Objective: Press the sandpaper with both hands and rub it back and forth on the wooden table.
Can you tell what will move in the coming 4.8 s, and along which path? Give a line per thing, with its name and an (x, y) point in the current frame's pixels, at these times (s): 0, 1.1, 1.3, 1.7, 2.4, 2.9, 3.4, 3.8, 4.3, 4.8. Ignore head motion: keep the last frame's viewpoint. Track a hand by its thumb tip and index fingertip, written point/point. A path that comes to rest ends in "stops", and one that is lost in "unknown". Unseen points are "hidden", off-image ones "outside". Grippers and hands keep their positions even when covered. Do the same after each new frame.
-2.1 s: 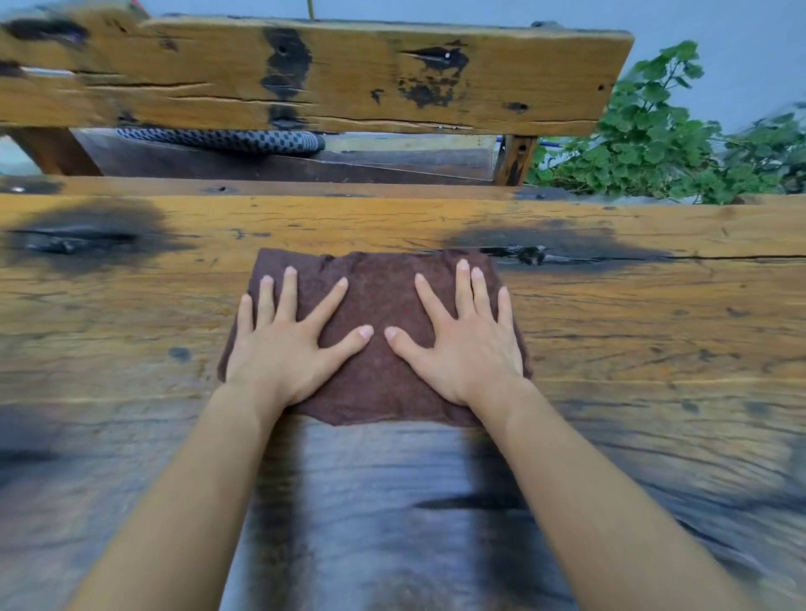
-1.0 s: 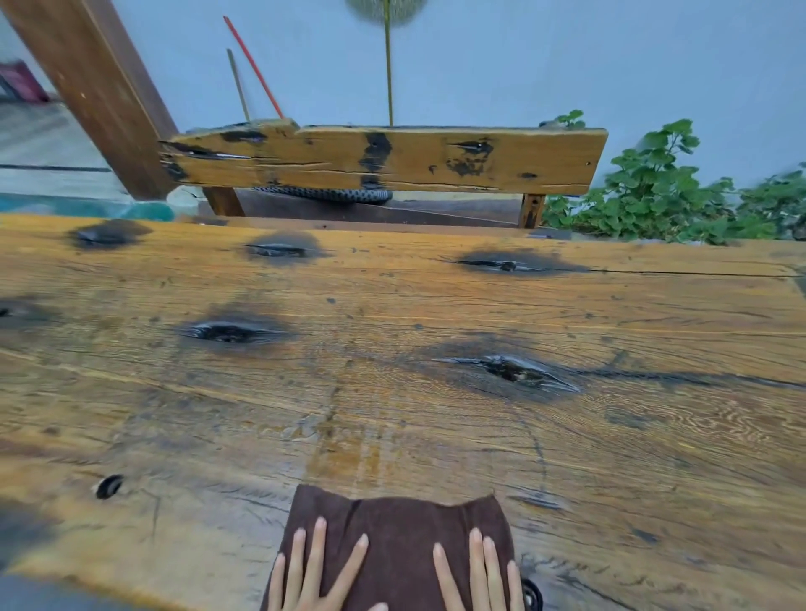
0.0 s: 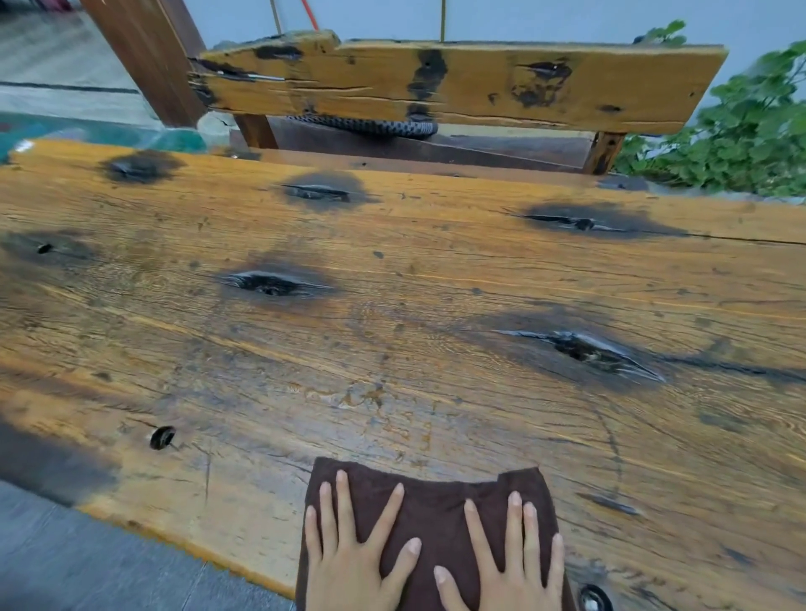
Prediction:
brown cloth: (428, 554) (418, 287) (418, 244) (422, 201) (419, 202) (404, 249) (378, 319) (340, 408) (296, 478) (294, 518)
left hand: (417, 540)/(398, 486) (409, 260)/(401, 235) (412, 219)/(406, 198) (416, 176)/(410, 164) (413, 189)/(412, 172) (398, 240)/(398, 217) (371, 309)/(372, 277) (328, 396)/(334, 357) (272, 493)/(277, 451) (270, 523)/(275, 478)
right hand: (432, 576)/(468, 502) (423, 271)/(448, 249) (422, 227)/(446, 207) (423, 179)/(448, 170) (418, 190)/(445, 174) (403, 240)/(433, 219) (381, 311)/(413, 284) (342, 398)/(379, 359) (330, 489)/(357, 448) (299, 542)/(348, 488)

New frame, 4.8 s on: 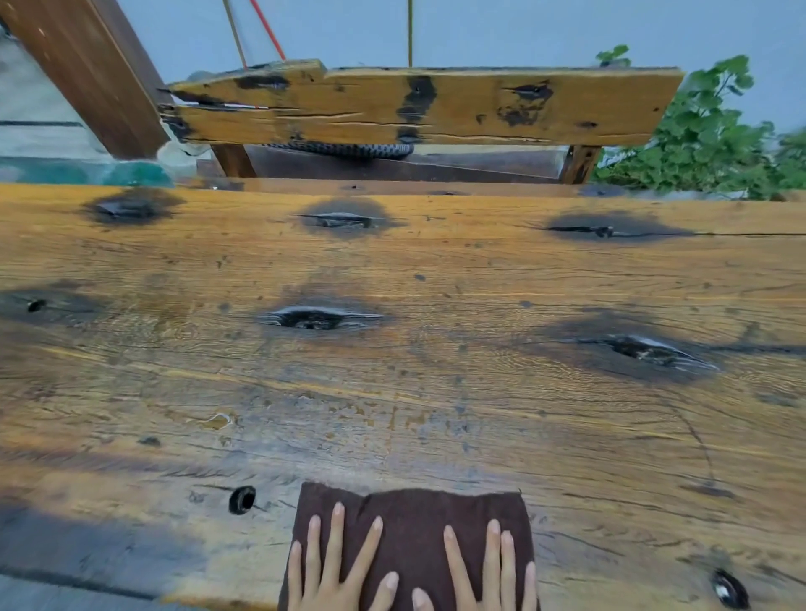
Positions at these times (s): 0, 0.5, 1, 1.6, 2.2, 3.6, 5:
brown cloth: (411, 562) (409, 528) (405, 408) (403, 271) (403, 220) (375, 324) (282, 573)
left hand: (393, 573)/(378, 522) (389, 518)/(372, 477) (391, 388)/(379, 355) (396, 247)/(388, 226) (398, 196)/(390, 185) (363, 324)/(360, 295) (285, 595)/(247, 564)
right hand: (419, 586)/(456, 520) (409, 549)/(443, 485) (409, 403)/(435, 365) (408, 256)/(429, 235) (406, 204)/(428, 190) (376, 327)/(399, 298) (269, 585)/(314, 530)

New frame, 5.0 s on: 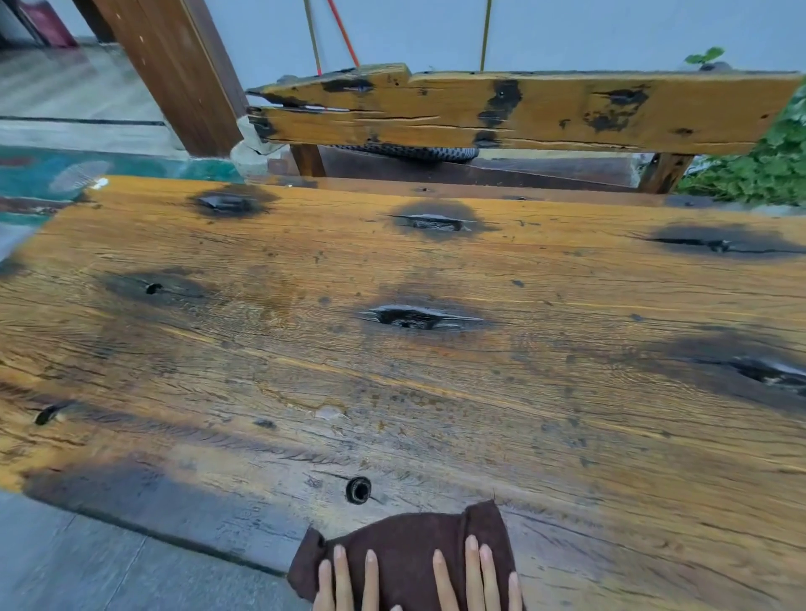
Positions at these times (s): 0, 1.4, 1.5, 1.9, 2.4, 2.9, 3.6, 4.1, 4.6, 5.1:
brown cloth: (409, 567) (400, 390) (401, 375) (410, 311) (428, 244) (429, 222) (417, 258) (385, 353) (334, 483) (320, 525)
left hand: (405, 589)/(364, 553) (386, 370)/(363, 331) (388, 353)/(367, 319) (396, 287)/(377, 261) (418, 218)/(400, 198) (424, 200)/(412, 179) (405, 260)/(399, 233) (365, 356)/(365, 318) (312, 494)/(312, 442) (293, 538)/(296, 499)
right hand: (409, 578)/(450, 528) (416, 389)/(437, 360) (418, 370)/(439, 342) (428, 302)/(448, 279) (440, 225)/(461, 209) (443, 206)/(465, 190) (425, 258)/(450, 238) (392, 356)/(420, 324) (344, 508)/(381, 456) (327, 559)/(372, 504)

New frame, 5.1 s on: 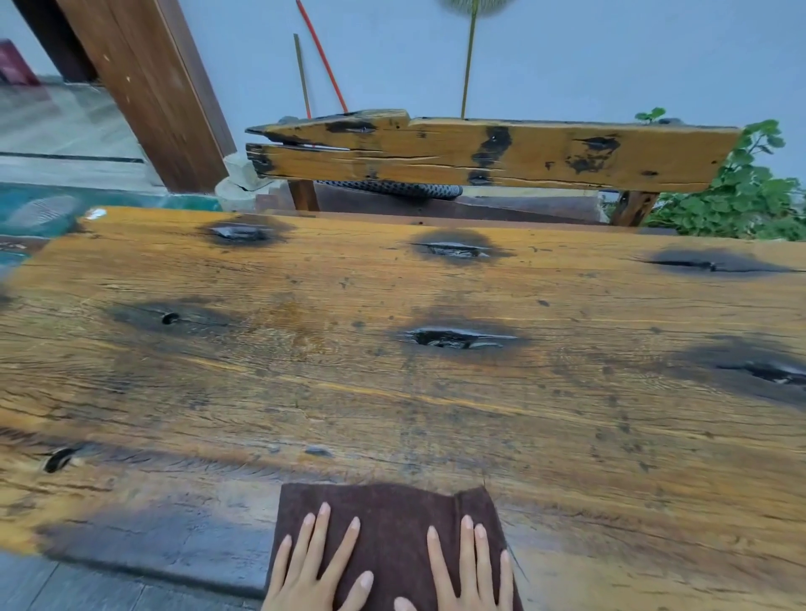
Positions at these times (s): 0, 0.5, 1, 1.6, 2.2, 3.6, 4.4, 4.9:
brown cloth: (390, 557) (387, 494) (390, 346) (391, 250) (391, 240) (338, 456) (320, 562) hidden
left hand: (371, 571)/(359, 531) (370, 472)/(357, 444) (372, 325)/(365, 301) (380, 234)/(375, 221) (381, 227)/(377, 212) (322, 460)/(322, 424) (288, 591)/(289, 547) unknown
right hand: (401, 595)/(439, 530) (390, 495)/(420, 445) (394, 328)/(414, 301) (394, 235)/(411, 218) (395, 227)/(411, 211) (347, 475)/(377, 434) (356, 575)/(370, 544) unknown

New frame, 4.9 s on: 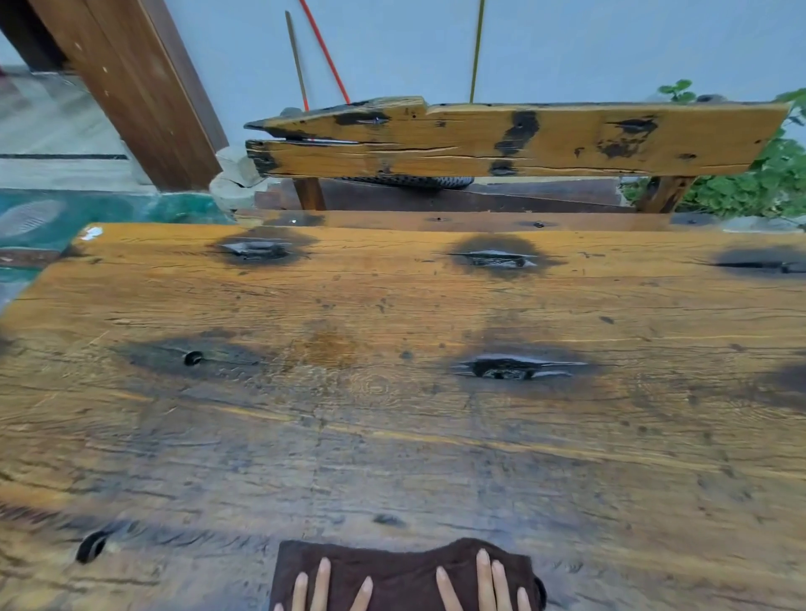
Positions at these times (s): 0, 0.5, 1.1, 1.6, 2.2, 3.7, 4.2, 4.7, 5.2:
brown cloth: hidden hidden (375, 294) (380, 256) (370, 289) (326, 568) outside (321, 553) (325, 433)

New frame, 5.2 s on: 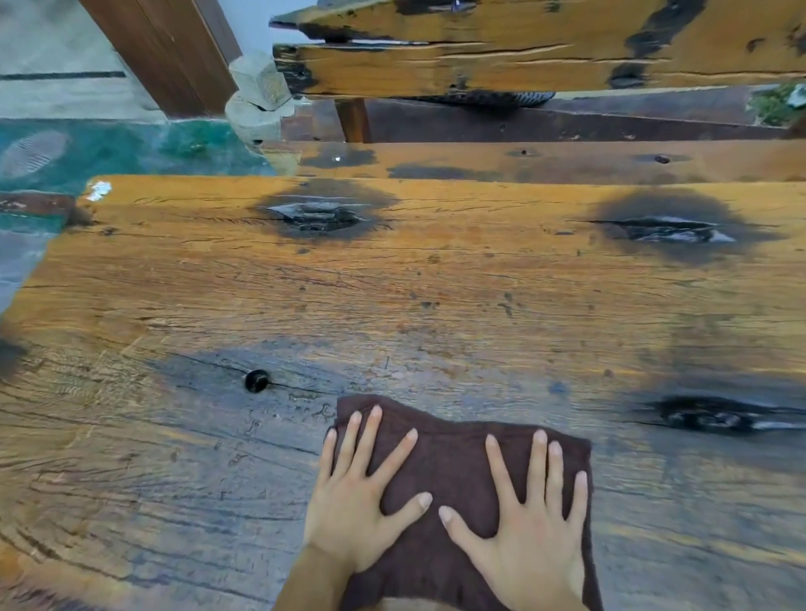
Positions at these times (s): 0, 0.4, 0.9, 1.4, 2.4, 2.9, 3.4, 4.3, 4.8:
brown cloth: (458, 511) (443, 339) hidden hidden (384, 478) outside outside outside (340, 430)
left hand: (425, 498)/(412, 432) (421, 330)/(412, 285) unknown
right hand: (443, 517)/(491, 443) (440, 338)/(478, 286) unknown

